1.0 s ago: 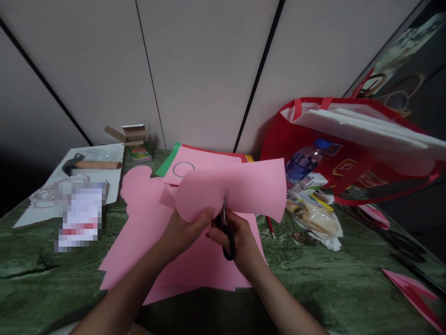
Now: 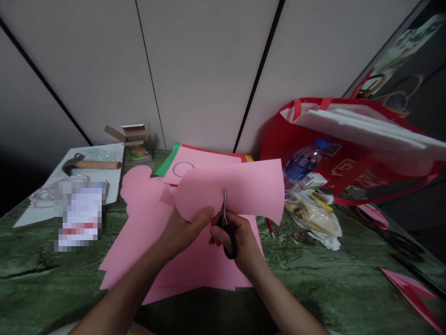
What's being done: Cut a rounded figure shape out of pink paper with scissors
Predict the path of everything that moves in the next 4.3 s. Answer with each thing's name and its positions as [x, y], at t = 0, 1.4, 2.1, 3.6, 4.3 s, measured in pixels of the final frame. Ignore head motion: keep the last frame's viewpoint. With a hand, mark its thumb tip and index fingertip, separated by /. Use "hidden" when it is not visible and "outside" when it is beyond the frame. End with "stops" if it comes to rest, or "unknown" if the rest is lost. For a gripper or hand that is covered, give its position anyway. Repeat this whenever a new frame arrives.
rounded pink paper piece: [203, 194] [211, 190] [212, 190] [203, 193] [203, 194]
left hand: [210, 208]/[212, 221] [118, 196]/[91, 202] [125, 184]/[118, 190] [210, 199]/[207, 205] [211, 200]/[211, 210]
right hand: [207, 230]/[216, 231] [212, 220]/[217, 227] [212, 219]/[219, 225] [206, 232]/[215, 214] [207, 233]/[218, 227]

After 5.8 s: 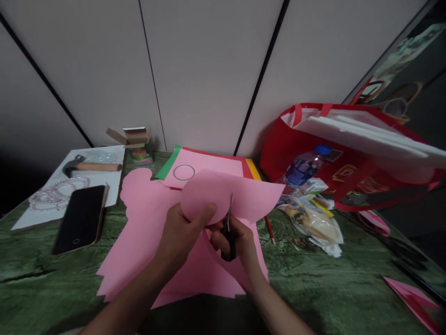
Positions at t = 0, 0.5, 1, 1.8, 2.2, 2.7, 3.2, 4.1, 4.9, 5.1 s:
left hand: [216, 204]/[216, 218] [216, 209]/[208, 227] [216, 212]/[206, 229] [214, 213]/[204, 235] [212, 211]/[203, 236] [211, 209]/[203, 232] [208, 207]/[206, 233] [218, 214]/[211, 234] stops

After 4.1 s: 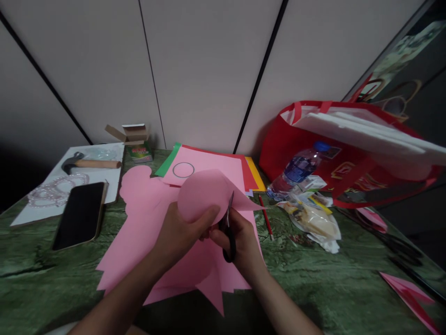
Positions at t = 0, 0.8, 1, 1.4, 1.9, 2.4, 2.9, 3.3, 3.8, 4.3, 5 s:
left hand: [217, 209]/[210, 229] [216, 209]/[207, 229] [215, 209]/[207, 228] [215, 208]/[205, 230] [212, 206]/[203, 229] [210, 202]/[202, 229] [210, 199]/[205, 228] [211, 205]/[205, 232] stops

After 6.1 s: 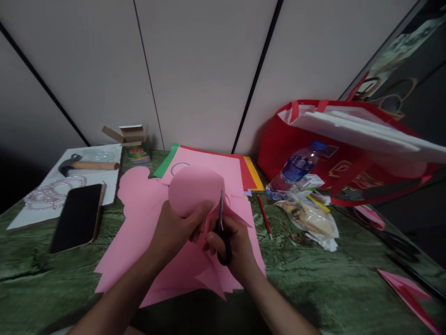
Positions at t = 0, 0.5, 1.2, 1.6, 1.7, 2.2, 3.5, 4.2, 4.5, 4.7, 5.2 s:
left hand: [209, 204]/[197, 232] [215, 211]/[200, 235] [214, 212]/[202, 232] [213, 210]/[201, 234] [213, 210]/[201, 234] [210, 208]/[198, 233] [208, 205]/[199, 234] [214, 212]/[203, 233] stops
right hand: [201, 233]/[212, 237] [202, 229]/[216, 228] [204, 229]/[214, 229] [205, 229]/[213, 231] [205, 229]/[213, 232] [207, 230]/[214, 230] [202, 232]/[212, 235] [203, 226]/[217, 229] stops

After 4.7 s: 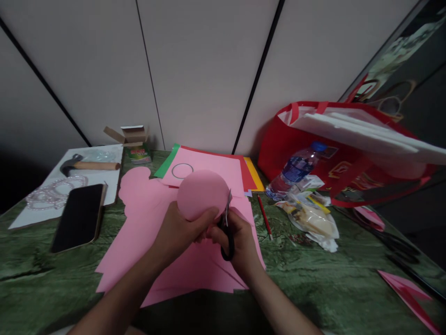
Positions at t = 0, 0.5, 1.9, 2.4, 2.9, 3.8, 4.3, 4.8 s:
black-handled scissors: [227, 227] [227, 226] [227, 226] [228, 225] [227, 224] [228, 225] [217, 229] [223, 226]
rounded pink paper piece: [203, 195] [203, 193] [203, 188] [202, 192] [197, 184] [180, 202] hidden hidden
pointed pink paper offcut: hidden hidden hidden hidden [218, 248] [210, 248] [208, 219] [205, 187]
left hand: [215, 212]/[205, 233] [213, 209]/[206, 233] [209, 203]/[202, 233] [209, 209]/[201, 236] [202, 197]/[192, 226] [212, 236]/[214, 246] unknown
right hand: [205, 227]/[216, 229] [206, 227]/[216, 229] [207, 228]/[215, 231] [209, 227]/[215, 231] [211, 226]/[218, 231] [211, 232]/[217, 234] [203, 238]/[208, 233] [202, 232]/[213, 224]

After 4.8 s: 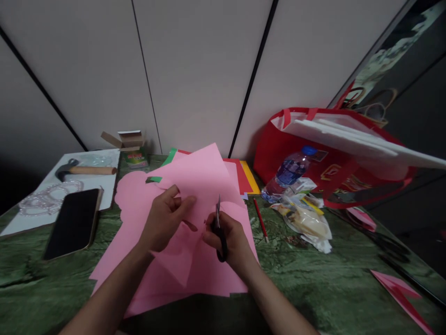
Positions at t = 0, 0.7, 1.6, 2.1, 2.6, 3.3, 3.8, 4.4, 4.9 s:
black-handled scissors: [218, 229] [225, 223] [232, 222] stops
pointed pink paper offcut: [201, 191] [206, 188] [211, 190] [212, 193] stops
left hand: [199, 198]/[191, 201] [204, 206]/[190, 210] [214, 211]/[206, 214] [214, 211]/[207, 213] [215, 211]/[209, 212] [216, 212]/[206, 215] [213, 210]/[207, 212] [214, 213]/[207, 214] [212, 215]/[203, 214]
right hand: [198, 235]/[209, 227] [210, 230]/[216, 227] [216, 221]/[224, 224] [216, 222]/[221, 225] [218, 221]/[225, 227] [218, 219]/[224, 227] [218, 219]/[224, 227] [218, 220]/[229, 227] [215, 220]/[229, 227]

